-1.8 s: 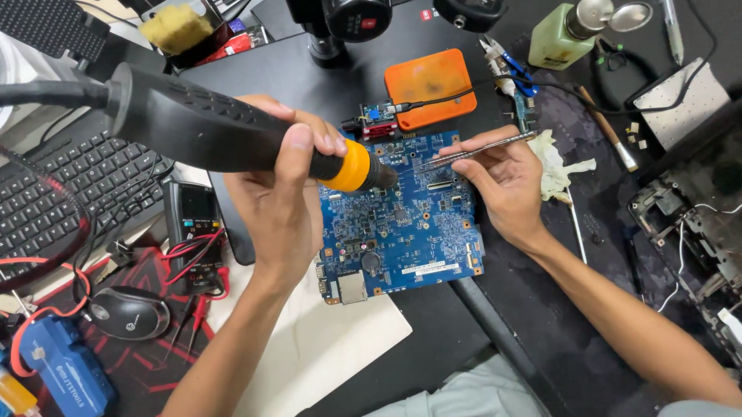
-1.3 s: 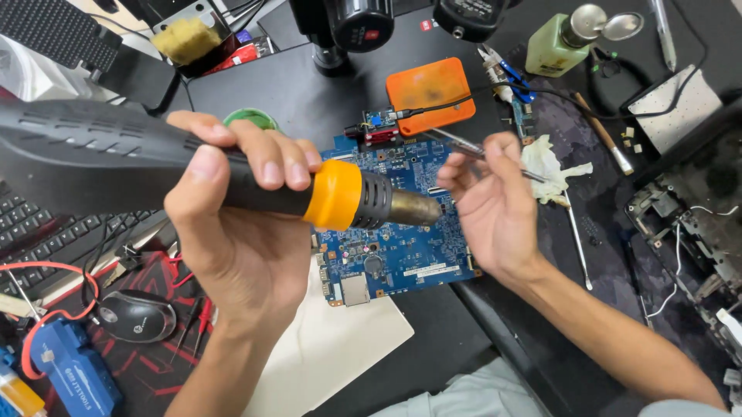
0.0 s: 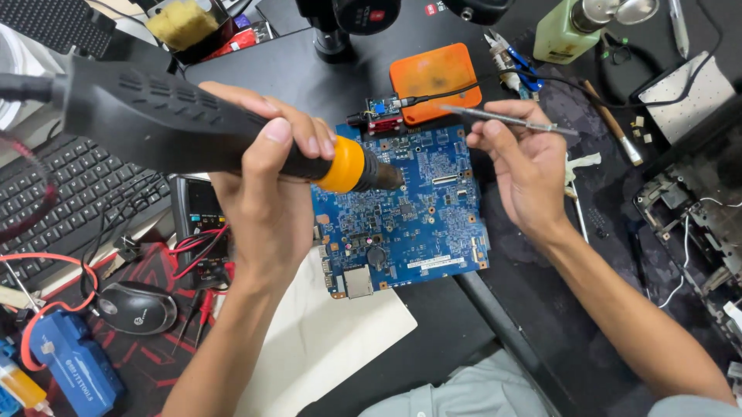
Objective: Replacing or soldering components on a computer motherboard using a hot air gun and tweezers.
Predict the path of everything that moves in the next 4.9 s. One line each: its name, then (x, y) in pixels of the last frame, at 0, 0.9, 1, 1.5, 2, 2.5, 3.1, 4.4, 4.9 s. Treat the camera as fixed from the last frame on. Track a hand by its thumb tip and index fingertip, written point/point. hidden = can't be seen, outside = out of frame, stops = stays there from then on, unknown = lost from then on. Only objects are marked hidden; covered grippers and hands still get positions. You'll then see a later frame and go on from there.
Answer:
black and orange hot air gun: (226, 137) (248, 135) (244, 133) (210, 136) outside outside outside (231, 124) (235, 118)
metal tweezers: (510, 120) (492, 124) (493, 125) (494, 127) (321, 107) (262, 111) (269, 101) (461, 160) (459, 160)
left hand: (283, 128)/(268, 123) (310, 126)/(290, 122) (308, 125)/(288, 121) (270, 128)/(250, 124) outside outside outside (291, 113)/(270, 107) (299, 108)/(278, 104)
right hand: (495, 127)/(492, 108) (486, 129)/(499, 114) (487, 131)/(500, 115) (489, 131)/(500, 117) (319, 116)/(312, 97) (261, 128)/(246, 110) (265, 121)/(257, 105) (461, 163)/(469, 157) (458, 165)/(465, 159)

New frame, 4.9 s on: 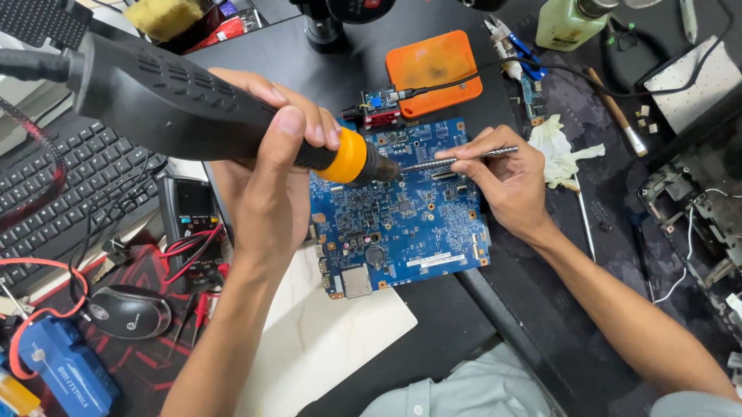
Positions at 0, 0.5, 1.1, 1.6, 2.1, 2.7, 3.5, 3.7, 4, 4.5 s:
black and orange hot air gun: (228, 124) (228, 122) (224, 115) (227, 120) (234, 119) (244, 122) (245, 119) (246, 117) (259, 120) (256, 117)
metal tweezers: (459, 160) (461, 160) (456, 159) (458, 157) (459, 156) (472, 141) (482, 125) (481, 129) stops
left hand: (294, 113)/(273, 108) (291, 113)/(270, 108) (288, 104)/(267, 102) (290, 107)/(269, 106) (298, 110)/(279, 105) (318, 117)/(289, 108) (325, 118)/(294, 108) (328, 121)/(297, 108) (341, 125)/(312, 112) (339, 122)/(308, 109)
right hand: (458, 164)/(466, 159) (461, 164)/(468, 157) (457, 163)/(464, 156) (459, 160)/(466, 153) (459, 160)/(465, 153) (478, 144)/(486, 136) (492, 133)/(498, 114) (487, 135)/(494, 117) (483, 135)/(491, 119) (481, 136)/(490, 120)

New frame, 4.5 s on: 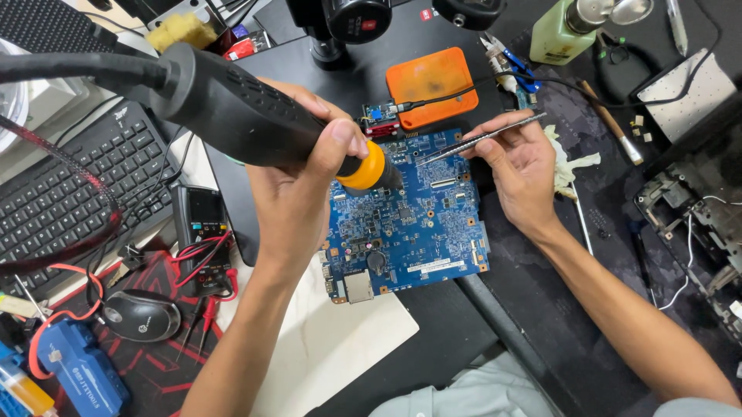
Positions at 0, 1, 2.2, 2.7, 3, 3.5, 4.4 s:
black and orange hot air gun: (268, 126) (268, 126) (268, 128) (266, 127) (266, 132) (251, 145) (245, 155)
left hand: (345, 130)/(316, 118) (349, 131)/(319, 119) (344, 132)/(317, 120) (339, 130)/(313, 118) (336, 129)/(307, 120) (314, 132)/(289, 130) (300, 140)/(277, 139)

